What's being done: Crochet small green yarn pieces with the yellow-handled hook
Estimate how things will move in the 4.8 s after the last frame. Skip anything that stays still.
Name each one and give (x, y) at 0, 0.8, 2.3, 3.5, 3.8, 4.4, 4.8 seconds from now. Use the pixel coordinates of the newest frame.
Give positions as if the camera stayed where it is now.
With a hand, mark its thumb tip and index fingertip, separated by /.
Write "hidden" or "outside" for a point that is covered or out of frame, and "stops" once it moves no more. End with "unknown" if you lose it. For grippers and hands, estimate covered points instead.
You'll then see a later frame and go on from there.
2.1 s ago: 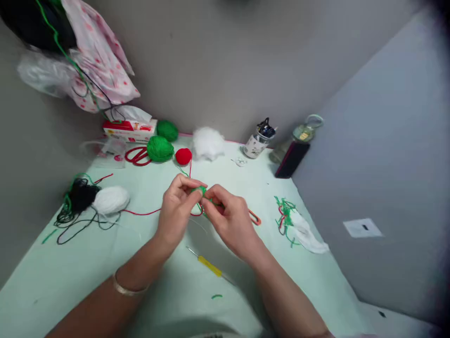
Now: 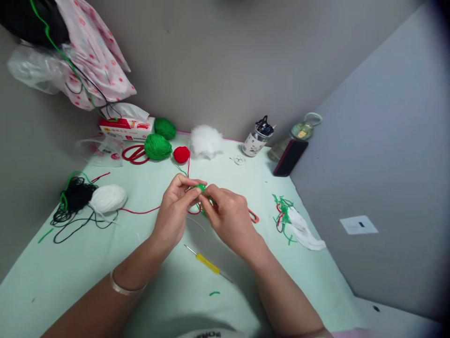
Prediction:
small green crochet piece: (200, 189) (199, 190) (179, 171) (196, 183) (195, 181) (198, 182) (202, 188)
yellow-handled crochet hook: (207, 264) (207, 264) (199, 259) (223, 222) (222, 214) (230, 211) (206, 216)
left hand: (203, 186)/(196, 187) (203, 189)/(197, 187) (186, 171)/(184, 153) (203, 184)/(196, 179) (203, 183)/(196, 177) (204, 185)/(200, 181) (205, 187)/(203, 187)
right hand: (201, 196)/(202, 204) (203, 199)/(200, 206) (200, 257)/(193, 245) (206, 200)/(196, 205) (205, 194)/(196, 198) (208, 192)/(201, 198) (198, 211)/(195, 213)

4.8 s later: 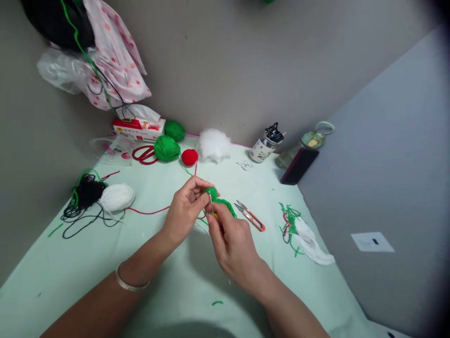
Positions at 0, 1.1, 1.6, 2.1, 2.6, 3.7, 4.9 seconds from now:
small green crochet piece: (212, 193) (207, 184) (206, 187) (202, 184) (196, 179) (211, 190) (211, 190)
yellow-handled crochet hook: (217, 223) (245, 226) (243, 226) (233, 227) (220, 326) (237, 210) (250, 233)
left hand: (215, 192)/(213, 192) (213, 186)/(213, 178) (213, 189)/(211, 182) (208, 186)/(201, 179) (202, 185)/(197, 173) (217, 192)/(214, 184) (217, 193)/(213, 183)
right hand: (208, 217)/(204, 218) (221, 201)/(214, 204) (221, 199)/(213, 205) (211, 202)/(203, 212) outside (231, 199)/(218, 204) (223, 209)/(214, 221)

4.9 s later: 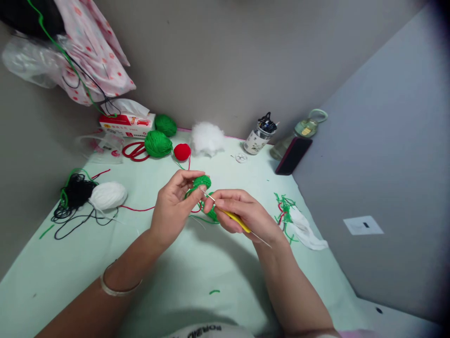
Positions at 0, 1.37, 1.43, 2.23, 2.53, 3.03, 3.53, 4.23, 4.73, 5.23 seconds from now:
small green crochet piece: (202, 183) (164, 161) (167, 161) (204, 184) (206, 186) (206, 191) (204, 194) (210, 197) (211, 202) (206, 186)
yellow-handled crochet hook: (237, 222) hidden hidden (200, 258) stops
left hand: (207, 186)/(203, 176) (172, 164)/(165, 150) (174, 164)/(169, 149) (209, 185)/(206, 179) (211, 188)/(209, 180) (212, 191)/(204, 186) (206, 190)/(205, 190) (218, 206)/(220, 194) (218, 209)/(216, 205) (212, 185)/(212, 178)

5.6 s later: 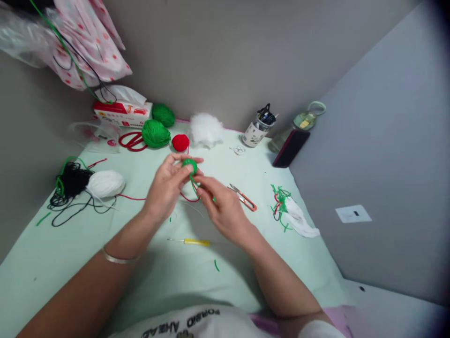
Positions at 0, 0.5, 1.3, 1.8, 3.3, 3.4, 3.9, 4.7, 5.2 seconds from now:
small green crochet piece: (190, 167) (181, 180) (194, 198) (198, 200) (193, 196) (197, 201) (200, 208) (201, 210) (210, 202)
yellow-handled crochet hook: (197, 242) (188, 242) (219, 230) (221, 233) (208, 244) stops
left hand: (196, 165)/(189, 161) (186, 180)/(188, 173) (199, 201)/(199, 193) (201, 201)/(203, 197) (194, 196)/(192, 190) (198, 202)/(199, 196) (203, 206)/(198, 204) (204, 207)/(199, 208) (205, 208)/(198, 198)
right hand: (201, 190)/(193, 183) (192, 242)/(183, 245) (201, 209)/(197, 217) (203, 209)/(200, 215) (205, 217)/(199, 212) (210, 210)/(205, 194) (202, 215)/(201, 200) (197, 217)/(197, 207) (208, 203)/(210, 200)

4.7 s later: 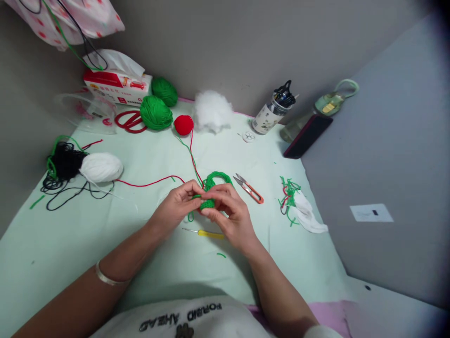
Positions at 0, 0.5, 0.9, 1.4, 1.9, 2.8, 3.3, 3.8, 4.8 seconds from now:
small green crochet piece: (206, 202) (216, 194) (210, 196) (208, 200) (209, 200) (211, 205) (211, 163) (217, 152) (211, 157)
yellow-handled crochet hook: (210, 234) (210, 234) (210, 234) (210, 234) (210, 234) (210, 234) (210, 234) (206, 235) (259, 171)
left hand: (209, 199)/(204, 199) (211, 200)/(203, 188) (213, 201)/(211, 201) (212, 203)/(209, 212) (217, 201)/(213, 207) (217, 204)/(214, 210) (207, 155)/(206, 158) (219, 150)/(220, 145) (208, 145)/(213, 150)
right hand: (201, 209)/(201, 198) (215, 195)/(216, 191) (211, 199)/(211, 197) (213, 199)/(207, 203) (215, 197)/(209, 202) (220, 198)/(211, 191) unknown

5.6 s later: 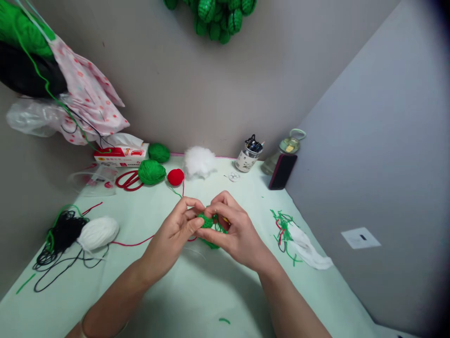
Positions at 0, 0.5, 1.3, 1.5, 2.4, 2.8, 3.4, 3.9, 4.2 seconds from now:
small green crochet piece: (206, 222) (200, 220) (151, 203) (151, 204) (163, 213) (179, 215) (195, 228) (190, 222) (189, 220)
yellow-handled crochet hook: (226, 222) (227, 227) (258, 218) (270, 208) (276, 200) (254, 207) (245, 207) (248, 208) (241, 208)
left hand: (205, 213)/(202, 212) (204, 221)/(199, 217) (147, 193)/(152, 199) (148, 193)/(151, 200) (160, 201)/(163, 209) (182, 204)/(179, 211) (199, 215)/(195, 223) (193, 209)/(192, 218) (192, 207)/(190, 215)
right hand: (196, 230)/(199, 221) (201, 229)/(199, 209) (258, 189)/(253, 202) (273, 179)/(270, 186) (280, 173)/(274, 178) (273, 177)/(243, 196) (272, 183)/(244, 207) (246, 203)/(243, 211) (241, 199)/(238, 210)

